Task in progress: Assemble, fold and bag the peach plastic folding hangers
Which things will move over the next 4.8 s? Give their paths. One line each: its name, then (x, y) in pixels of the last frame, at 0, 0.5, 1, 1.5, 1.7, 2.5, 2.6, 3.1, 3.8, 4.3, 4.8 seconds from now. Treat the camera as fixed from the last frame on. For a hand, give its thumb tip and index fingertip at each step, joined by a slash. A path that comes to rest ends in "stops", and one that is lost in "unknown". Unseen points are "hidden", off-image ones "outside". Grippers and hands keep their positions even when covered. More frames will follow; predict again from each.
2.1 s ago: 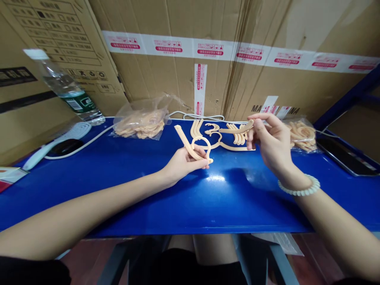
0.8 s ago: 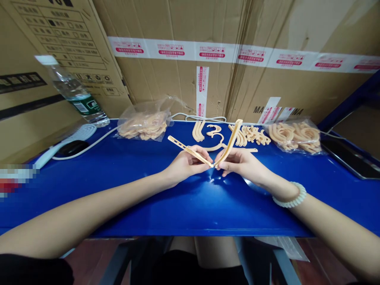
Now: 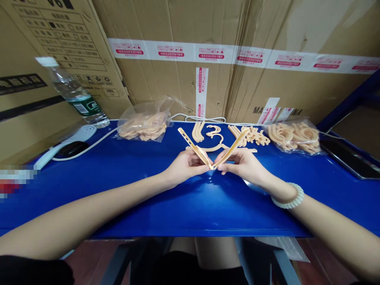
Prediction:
peach hanger hook with one arm attached: (197, 151) (198, 153) (192, 150) (207, 149) (207, 151) (207, 154) (207, 154) (205, 153) stops
peach hanger arm: (232, 148) (230, 145) (236, 149) (240, 151) (240, 152) (238, 155) stops
left hand: (213, 170)/(208, 161) (214, 169)/(206, 159) (206, 155)/(198, 151) (195, 145)/(191, 142) (194, 148)/(191, 146) (195, 153)/(198, 150) (193, 153)/(196, 151) (189, 153)/(192, 151) (185, 144)/(180, 143) (186, 137)/(180, 145) (190, 154)/(193, 150)
right hand: (215, 170)/(216, 164) (212, 171)/(215, 164) (228, 159)/(229, 154) (249, 152)/(250, 151) (252, 153)/(252, 153) (249, 156)/(249, 155) (249, 156)/(249, 155) (248, 155)/(246, 153) (255, 158)/(250, 152) (254, 158)/(250, 154) (251, 157)/(250, 152)

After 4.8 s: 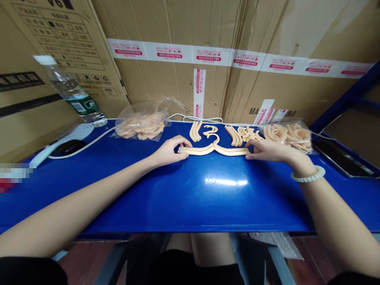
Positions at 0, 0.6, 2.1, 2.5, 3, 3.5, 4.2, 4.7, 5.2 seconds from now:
left hand: (187, 153)/(191, 149) (188, 151)/(190, 148) (181, 139)/(176, 139) (177, 140)/(175, 138) (178, 139)/(174, 137) (179, 139)/(175, 137) (177, 141)/(175, 137) (182, 141)/(192, 135) (181, 142)/(194, 135)
right hand: (246, 156)/(246, 151) (243, 153)/(245, 151) (256, 155)/(260, 158) (256, 153)/(259, 154) (257, 155)/(258, 155) unknown

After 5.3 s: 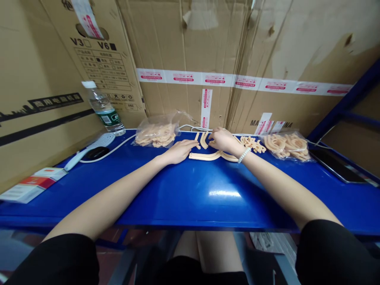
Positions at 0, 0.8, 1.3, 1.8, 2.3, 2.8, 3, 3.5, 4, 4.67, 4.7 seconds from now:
peach hanger arm: (197, 139) (195, 133) (210, 149) (200, 159) (200, 163) (200, 163) (200, 163) (201, 165) (201, 155) stops
peach hanger hook: (213, 137) (226, 138) (229, 149) (230, 147) (226, 150) (225, 150) (224, 150) (226, 153) (224, 154) (216, 151) (216, 151)
left hand: (189, 149)/(199, 145) (198, 144)/(202, 145) (212, 161)/(210, 142) (214, 164)/(206, 162) (213, 166)/(204, 169) (213, 165)/(203, 168) (213, 166)/(204, 169) (214, 168)/(206, 172) (214, 167)/(208, 160) stops
right hand: (211, 143)/(210, 141) (228, 135)/(228, 136) (230, 149)/(232, 146) (224, 159)/(226, 157) (222, 162)/(220, 161) (221, 160)/(220, 163) (220, 162)/(220, 162) (218, 163)/(222, 163) (216, 166)/(222, 166) (236, 151)/(233, 151) (236, 151)/(233, 151)

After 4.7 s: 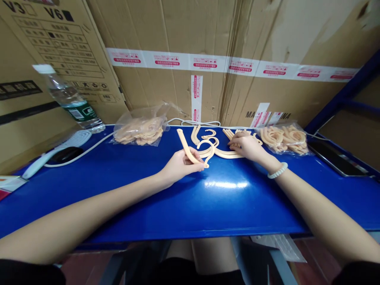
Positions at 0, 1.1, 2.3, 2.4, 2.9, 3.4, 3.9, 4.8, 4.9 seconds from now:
peach hanger arm: (189, 153) (187, 151) (189, 151) (189, 151) (183, 145) (196, 159) stops
peach hanger hook: (208, 148) (203, 148) (201, 151) (201, 149) (204, 132) (215, 142) stops
peach hanger arm: (229, 137) (221, 133) (220, 147) (220, 146) (231, 147) (232, 158) stops
left hand: (207, 168)/(199, 159) (207, 166)/(194, 156) (208, 168)/(198, 160) (208, 168)/(198, 160) (195, 150)/(188, 146) (190, 158)/(186, 156) (188, 158)/(183, 161) (190, 159)/(187, 162) (190, 159)/(189, 162)
right hand: (232, 145)/(228, 146) (216, 153)/(216, 149) (207, 166)/(209, 163) (207, 165)/(210, 162) (240, 148)/(239, 144) (244, 157)/(245, 156) stops

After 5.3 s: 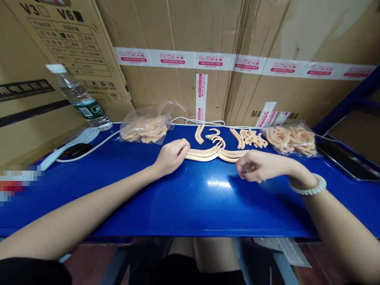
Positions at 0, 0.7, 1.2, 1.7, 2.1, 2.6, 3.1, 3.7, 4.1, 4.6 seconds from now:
left hand: (187, 146)/(186, 154) (178, 138)/(182, 145) (179, 141)/(179, 152) (181, 146)/(180, 155) (181, 140)/(185, 144) (183, 143)/(187, 147) (183, 146)/(183, 152) (183, 140)/(185, 147) (182, 142)/(183, 146) (178, 144)/(180, 151)
right hand: (249, 178)/(245, 180) (250, 195)/(248, 197) (237, 184)/(244, 185) (237, 186)/(247, 188) (240, 187)/(247, 192) (240, 189)/(246, 197) (240, 190)/(245, 198) stops

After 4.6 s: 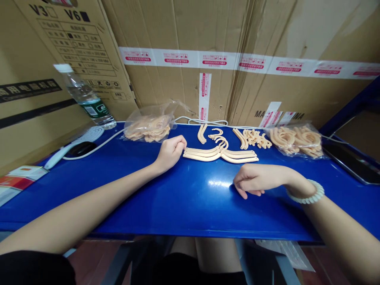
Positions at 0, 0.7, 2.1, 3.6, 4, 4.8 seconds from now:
peach hanger arm: (200, 135) (200, 135) (192, 128) (195, 157) (194, 159) (197, 162)
peach hanger hook: (216, 134) (216, 134) (225, 122) (224, 141) (223, 144) (226, 145)
left hand: (181, 144)/(183, 150) (184, 132)/(186, 138) (196, 137)/(197, 139) (210, 159)/(201, 163) (210, 161)/(202, 165) (214, 164)/(205, 166)
right hand: (243, 190)/(246, 200) (231, 137)/(243, 145) (225, 123)/(225, 125) (221, 151)/(220, 156) (220, 154)/(219, 158) (219, 153)/(222, 159)

